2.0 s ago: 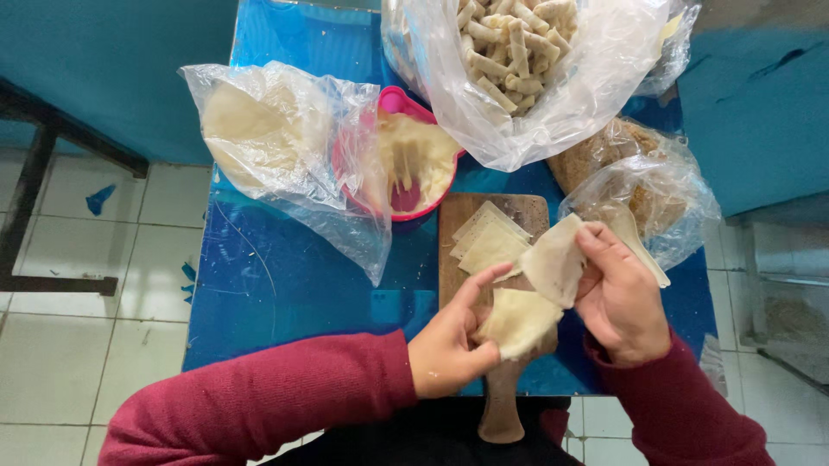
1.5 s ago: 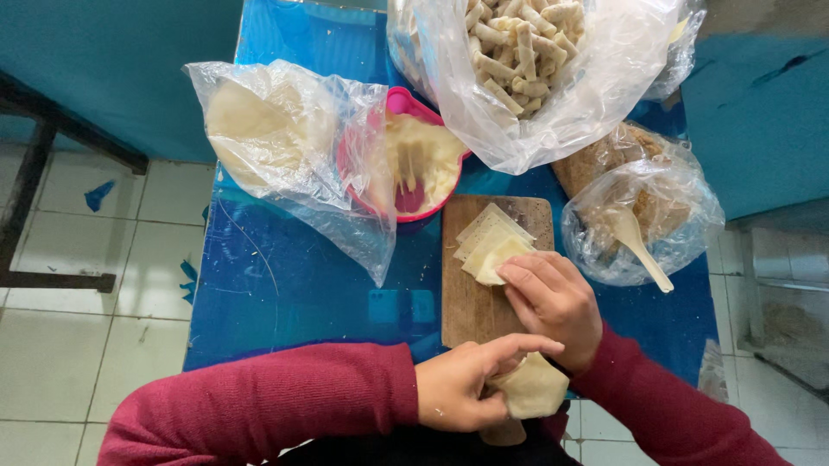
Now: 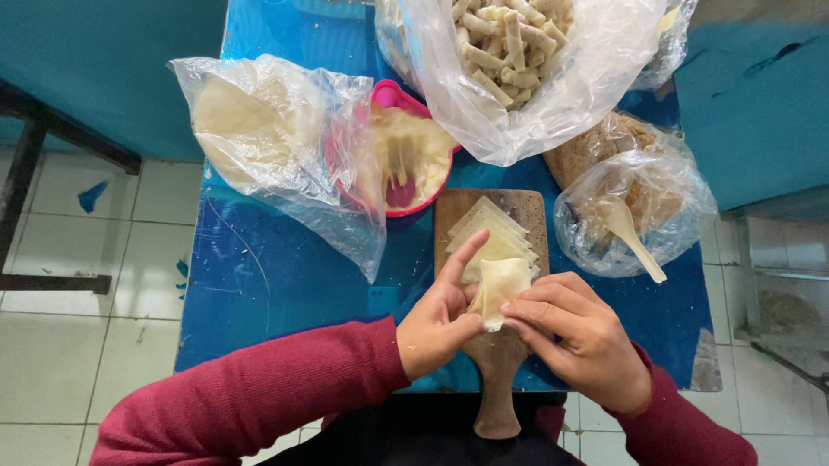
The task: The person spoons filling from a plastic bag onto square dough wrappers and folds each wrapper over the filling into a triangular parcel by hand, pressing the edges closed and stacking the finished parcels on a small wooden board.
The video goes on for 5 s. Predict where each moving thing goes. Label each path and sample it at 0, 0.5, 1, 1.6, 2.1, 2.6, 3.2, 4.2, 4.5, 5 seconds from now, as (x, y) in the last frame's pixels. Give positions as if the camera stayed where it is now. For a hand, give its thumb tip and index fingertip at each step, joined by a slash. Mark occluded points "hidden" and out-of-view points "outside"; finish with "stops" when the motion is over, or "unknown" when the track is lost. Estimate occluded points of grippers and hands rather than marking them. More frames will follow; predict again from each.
small stack of dough wrappers: (501, 290) (496, 280) (501, 312) (526, 400) (526, 401) (526, 394) (523, 371) (486, 284) (489, 282) (486, 294)
thin dough wrapper: hidden hidden (544, 276) (487, 266) (486, 276) (490, 280) (493, 275) hidden hidden hidden
left hand: (483, 325)/(485, 231) (485, 316)/(475, 225) (486, 338)/(485, 242) (500, 423)/(557, 348) (503, 423)/(559, 351) (492, 411)/(559, 345) (493, 383)/(544, 315) (462, 310)/(459, 229) (472, 308)/(460, 229) (482, 320)/(465, 240)
right hand: (513, 328)/(506, 309) (505, 319)/(504, 303) (586, 252)/(565, 251) (504, 288)/(499, 270) (487, 309)/(489, 280) (508, 263)/(513, 260) (526, 262)/(534, 252) (497, 317)/(497, 300) (505, 319)/(509, 304) (519, 310)/(511, 305)

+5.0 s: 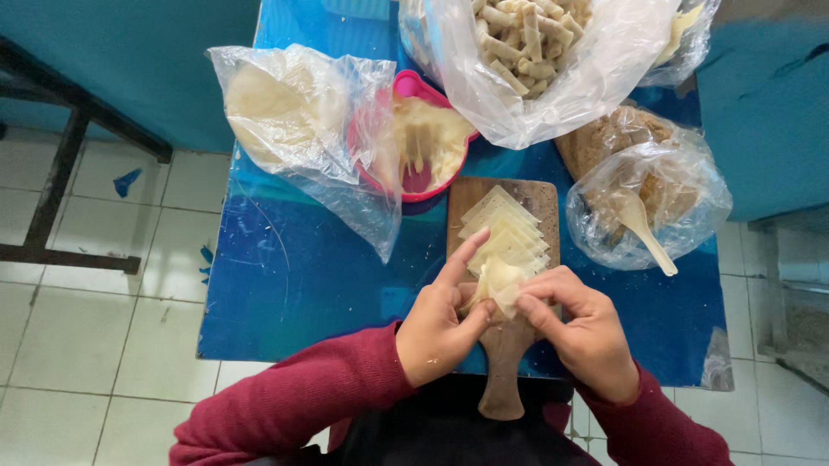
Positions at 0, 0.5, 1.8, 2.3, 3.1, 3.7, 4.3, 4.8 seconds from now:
small stack of dough wrappers: (496, 286) (451, 304) (477, 304) (477, 327) (448, 316) (462, 317) (478, 301) (481, 311)
thin dough wrapper: (508, 281) (563, 245) (505, 270) (505, 270) hidden hidden hidden hidden
thin dough wrapper: hidden hidden hidden (523, 284) (503, 280) (508, 280) stops
left hand: (491, 310)/(478, 233) (442, 319)/(415, 247) (460, 330)/(429, 256) (459, 340)/(425, 261) (427, 333)/(394, 259) (442, 334)/(412, 256) (458, 338)/(427, 255) (469, 336)/(431, 256)
right hand: (528, 304)/(521, 298) (570, 251)/(578, 239) (490, 338)/(489, 322) (567, 282)/(561, 273) (513, 292)/(517, 278) (532, 279)/(545, 276) (481, 339)/(485, 320) (497, 336)/(496, 323)

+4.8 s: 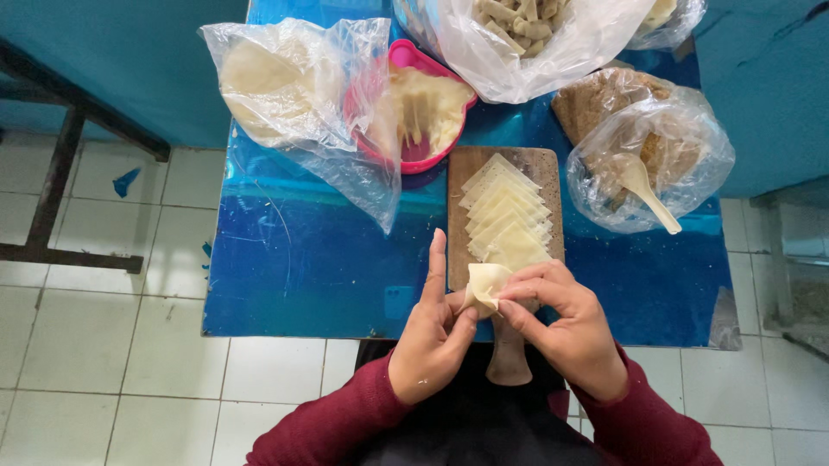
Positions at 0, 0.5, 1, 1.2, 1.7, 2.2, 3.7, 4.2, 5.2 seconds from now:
small stack of dough wrappers: (486, 287) (568, 275) (562, 289) (562, 286) (564, 278) (518, 275) (493, 277) (532, 308) (551, 319)
thin dough wrapper: hidden (480, 280) (518, 267) (516, 260) (515, 256) (515, 256) (515, 256) (515, 256) hidden
thin dough wrapper: hidden hidden hidden hidden hidden hidden hidden (526, 285) (513, 276)
left hand: (475, 313)/(433, 236) (454, 305)/(421, 228) (494, 288)/(474, 218) (489, 277)/(474, 210) (524, 313)/(521, 301) (510, 296)/(512, 286) (508, 305)/(504, 299) (497, 310)/(495, 307) (491, 281)/(482, 241)
right hand: (502, 311)/(501, 299) (594, 267)/(597, 254) (520, 280)/(526, 280) (514, 271)/(529, 273) (576, 251)/(559, 232) (528, 304)/(524, 283) (522, 307)/(520, 292) (565, 287)/(552, 279) (534, 284)/(539, 286)

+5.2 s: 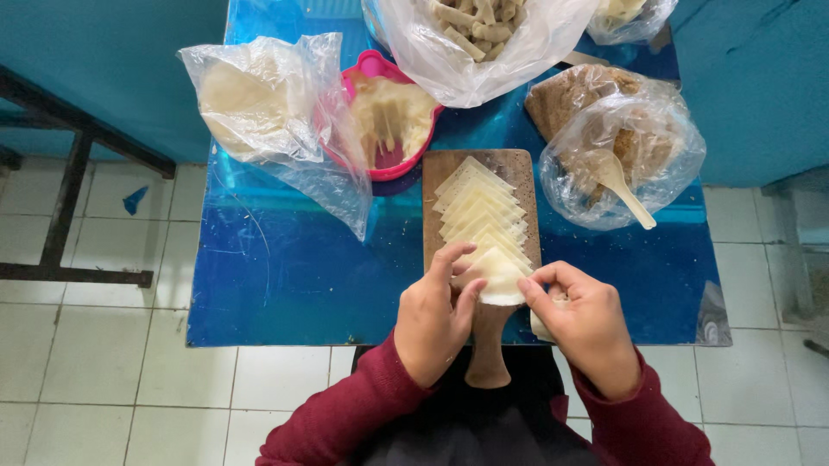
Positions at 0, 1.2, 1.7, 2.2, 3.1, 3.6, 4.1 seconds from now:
small stack of dough wrappers: (544, 320) (522, 301) (512, 313) (500, 322) (482, 329) (497, 328) (493, 305)
left hand: (480, 283)/(468, 244) (517, 319)/(513, 304) (499, 312)/(504, 310) (487, 306)/(494, 311) (481, 292)/(494, 273) (476, 285)/(502, 273) (491, 306)/(498, 277)
right hand: (526, 285)/(532, 287) (532, 312)/(533, 274) (526, 302)/(526, 290) (528, 301)/(529, 292) (499, 337)/(494, 336) (500, 318)/(493, 310) (508, 305)/(515, 266)

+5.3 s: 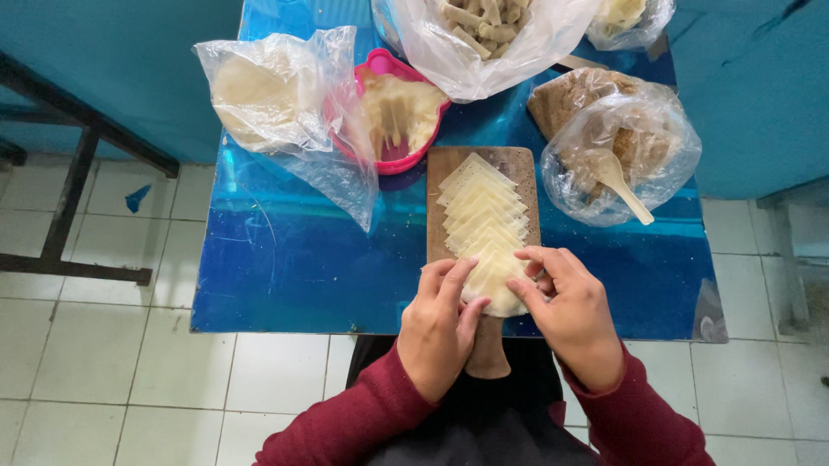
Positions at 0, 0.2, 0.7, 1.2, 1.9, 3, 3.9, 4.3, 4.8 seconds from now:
clear plastic bag of round dough sheets: (277, 101) (277, 101) (277, 101) (280, 97) (271, 73) (251, 72) stops
left hand: (484, 301)/(472, 263) (486, 307)/(473, 301) (478, 304)/(469, 294) (334, 151)/(313, 83) (228, 56)/(181, 20) (169, 81)/(95, 53) (489, 294)/(475, 236) (487, 290)/(469, 234) (488, 290)/(468, 232)
right hand: (512, 283)/(520, 253) (512, 286)/(523, 252) (514, 294)/(526, 252) (435, 203)/(428, 146) (410, 189)/(422, 164) (420, 182)/(419, 164) (563, 292)/(515, 274) (568, 275)/(517, 251) (549, 264)/(494, 255)

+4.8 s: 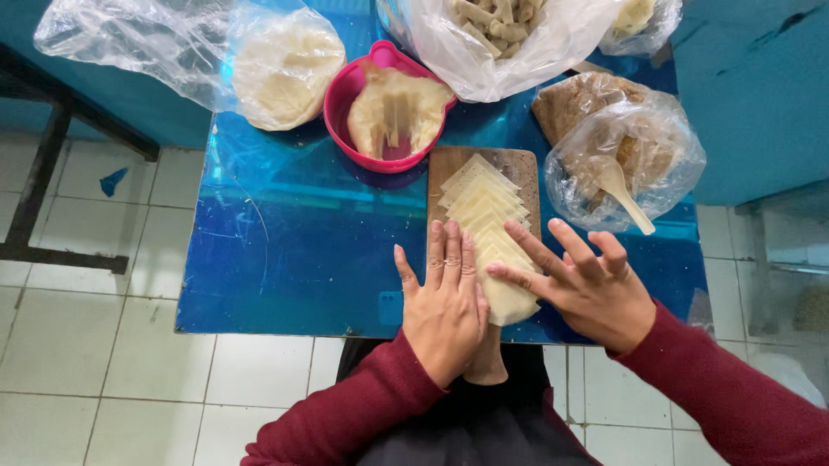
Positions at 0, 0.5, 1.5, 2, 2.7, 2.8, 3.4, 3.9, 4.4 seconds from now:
right hand: (542, 267)/(488, 257) (548, 251)/(482, 250) (416, 183)/(418, 175) (426, 184)/(432, 171) (544, 230)/(490, 221) (552, 247)/(487, 233) (550, 203)/(494, 183) (541, 182)/(491, 171) (422, 179)/(426, 166)

